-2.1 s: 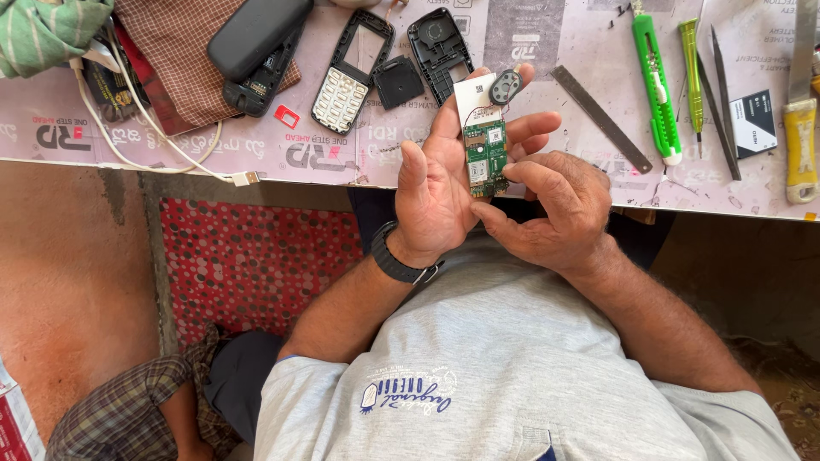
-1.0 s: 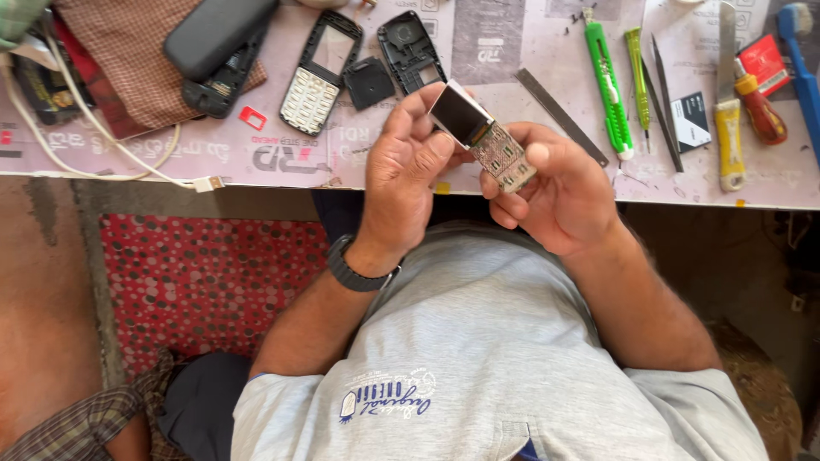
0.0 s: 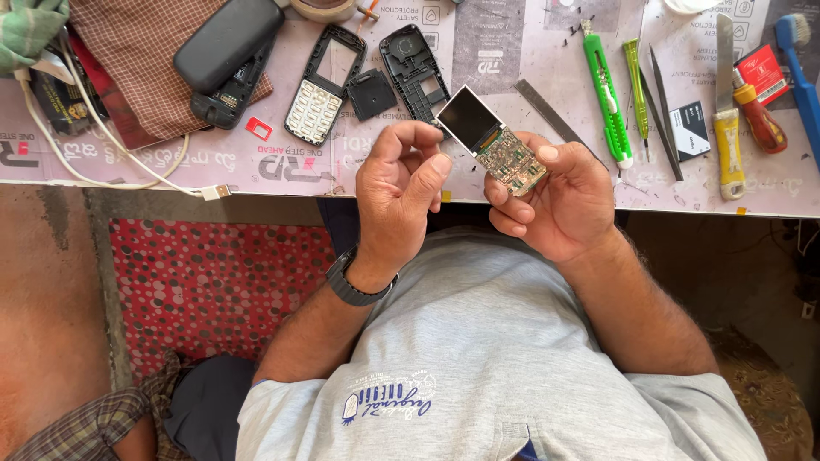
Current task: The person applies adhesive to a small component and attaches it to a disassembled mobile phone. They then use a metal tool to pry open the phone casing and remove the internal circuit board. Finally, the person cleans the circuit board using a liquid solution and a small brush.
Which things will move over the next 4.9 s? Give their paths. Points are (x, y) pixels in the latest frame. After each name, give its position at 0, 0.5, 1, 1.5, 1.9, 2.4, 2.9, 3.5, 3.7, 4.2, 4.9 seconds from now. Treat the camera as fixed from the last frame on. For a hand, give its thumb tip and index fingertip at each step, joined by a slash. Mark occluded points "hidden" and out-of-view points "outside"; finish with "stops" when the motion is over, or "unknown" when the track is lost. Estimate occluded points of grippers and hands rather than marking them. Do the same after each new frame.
green phone circuit board with screen: (491, 141) (488, 141) (444, 146) (431, 120) (450, 112) (431, 103) (447, 104) (429, 96) (405, 92) (413, 88) (427, 104)
clear spray bottle: (693, 5) (693, 5) (693, 5) (693, 5) (656, 88) (597, 217) (585, 271) (636, 213) (596, 168) (587, 167) (547, 210)
left hand: (442, 160)/(438, 138) (446, 166)/(447, 153) (425, 137)/(450, 113) (404, 82)/(459, 72) (404, 66)/(491, 69) (397, 62)/(463, 59) (403, 47)/(484, 49) (389, 51)/(460, 34) (357, 50)/(432, 25) (362, 42)/(438, 23) (369, 57)/(458, 45)
right hand: (550, 149)/(494, 145) (548, 152)/(492, 145) (480, 188)/(468, 152) (757, 12)/outside unknown

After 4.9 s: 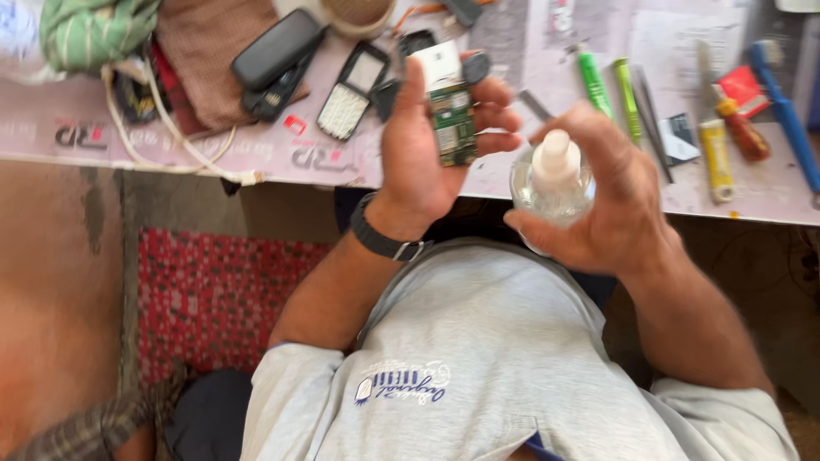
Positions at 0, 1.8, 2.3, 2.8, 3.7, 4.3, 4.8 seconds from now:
green phone circuit board with screen: (448, 106) (460, 126) (456, 122) (456, 125) (463, 111) (472, 109) (474, 117)
clear spray bottle: (552, 190) (530, 194) hidden hidden hidden hidden hidden
blue toothbrush: (784, 113) (784, 113) (797, 93) (810, 72) (613, 131) (505, 163) (517, 161)
left hand: (402, 64)/(475, 59) (417, 92)/(483, 84) (447, 88)/(478, 84) (448, 94)/(484, 89) (444, 80)/(494, 78) (438, 83)/(501, 78) (442, 89)/(503, 82)
right hand: (510, 211)/(565, 118) (498, 196)/(532, 121) unknown

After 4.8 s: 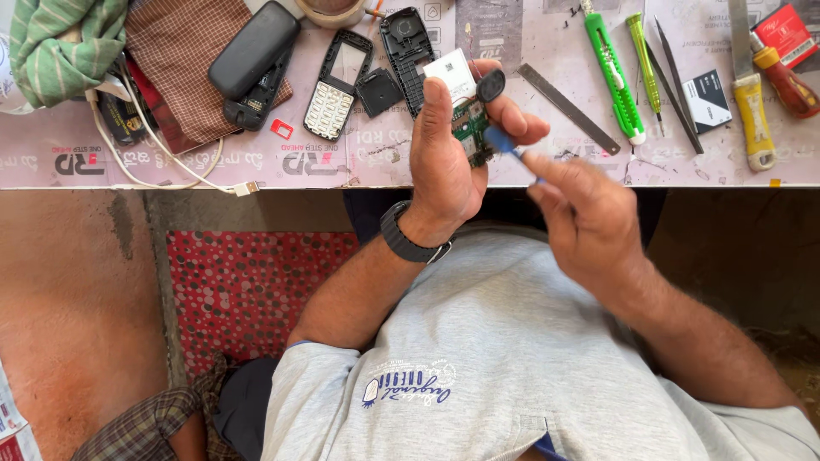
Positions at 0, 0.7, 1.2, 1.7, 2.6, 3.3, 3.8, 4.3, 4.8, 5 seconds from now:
green phone circuit board with screen: (464, 111) (457, 115) (463, 111) (461, 113) (477, 122) (474, 124) (469, 126) (464, 125) (456, 120) (450, 116)
blue toothbrush: (518, 154) (525, 164) (523, 160) (509, 133) (495, 146) (501, 140) (497, 144) (505, 145) (499, 163) (498, 156)
left hand: (424, 88)/(495, 67) (407, 79)/(480, 64) (420, 86)/(487, 72) (409, 94)/(492, 80) (423, 101)/(514, 86) (418, 103)/(512, 89) (412, 103)/(507, 93) (406, 99)/(504, 92) (401, 90)/(498, 87) (396, 88)/(493, 83)
right hand: (531, 189)/(528, 159) (547, 188)/(532, 168) (542, 183)/(532, 161) (523, 175)/(512, 146) (519, 169)/(512, 139) (514, 176)/(507, 146) (521, 175)/(514, 144) (514, 185)/(507, 158) (523, 188)/(514, 160) (521, 190)/(509, 161)

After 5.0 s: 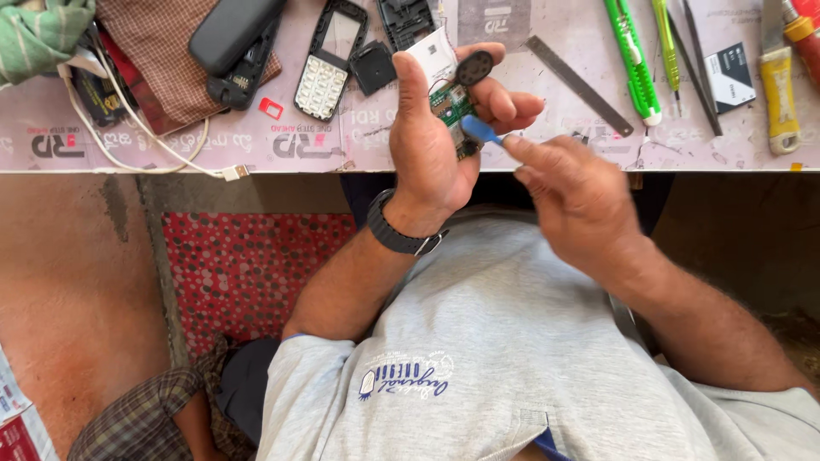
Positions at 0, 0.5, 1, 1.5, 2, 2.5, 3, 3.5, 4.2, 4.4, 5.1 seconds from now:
green phone circuit board with screen: (448, 97) (447, 84) (446, 88) (447, 84) (452, 85) (456, 88) (456, 87) (463, 85) (450, 81) (445, 70) (439, 79)
blue toothbrush: (500, 141) (484, 158) (507, 144) (504, 139) (493, 126) (482, 120) (501, 95) (477, 121) (491, 124) (489, 117) (709, 57)
left hand: (389, 67)/(495, 60) (385, 62)/(483, 47) (387, 53)/(486, 42) (396, 53)/(490, 35) (389, 62)/(502, 40) (392, 66)/(507, 31) (396, 59)/(509, 37) (392, 52)/(515, 38) (383, 51)/(503, 31) (378, 41)/(493, 24) (447, 39)/(483, 13)
right hand: (524, 177)/(512, 147) (505, 192)/(497, 162) (537, 158)/(525, 134) (530, 166)/(510, 144) (521, 146)/(511, 116) (513, 147)/(497, 115) (527, 134)/(511, 104) (507, 147)/(494, 116) (516, 160)/(503, 128) (521, 165)/(506, 135) unknown

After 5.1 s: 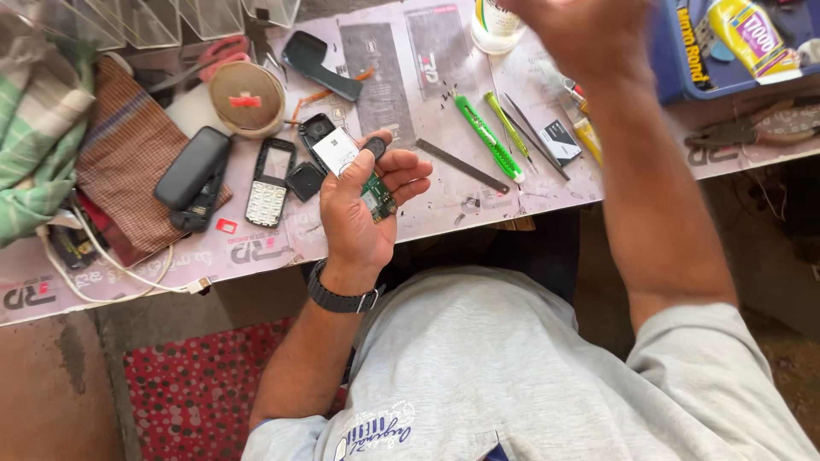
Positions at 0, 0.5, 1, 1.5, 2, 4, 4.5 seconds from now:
green phone circuit board with screen: (361, 179) (329, 172) (341, 183) (356, 183) (357, 186) (357, 184) (364, 185)
clear spray bottle: (497, 26) (505, 242) (457, 243) (448, 231) (449, 229) (500, 49) hidden
blue toothbrush: (532, 135) (630, 88) (630, 88) (630, 88) (630, 88) hidden (633, 80)
left hand: (359, 154)/(383, 133) (315, 148)/(353, 125) (287, 164)/(369, 136) (309, 170)/(384, 139) (311, 168)/(382, 139) (342, 162)/(381, 141) (356, 161)/(385, 143)

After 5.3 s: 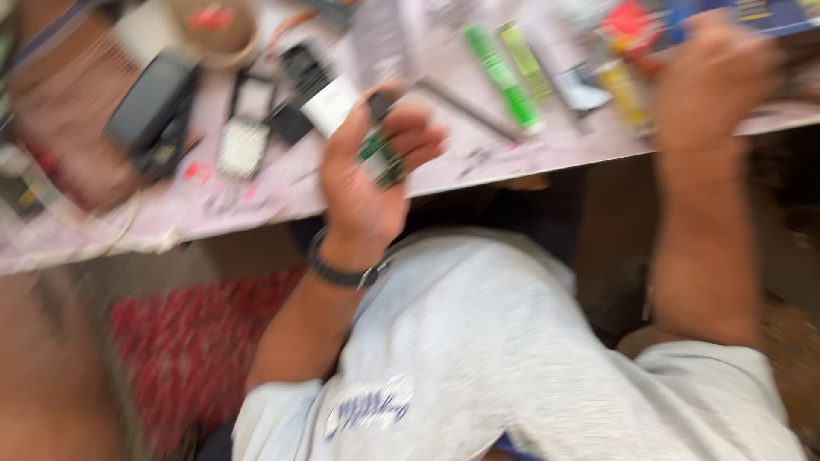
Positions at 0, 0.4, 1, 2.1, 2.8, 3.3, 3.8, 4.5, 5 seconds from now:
green phone circuit board with screen: (361, 134) (358, 134) (358, 135) (365, 136) (364, 138) (360, 137) (368, 141) (370, 143) (380, 151)
blue toothbrush: (676, 26) (585, 87) (421, 198) (432, 174) (427, 184) (423, 186) (432, 163) (415, 161) (418, 163)
left hand: (351, 113)/(392, 92) (337, 103)/(387, 87) (318, 115)/(388, 85) (327, 112)/(392, 86) (317, 117)/(394, 87) (302, 124)/(394, 91) (311, 131)/(402, 94) (314, 137)/(406, 99) (317, 139)/(414, 104)

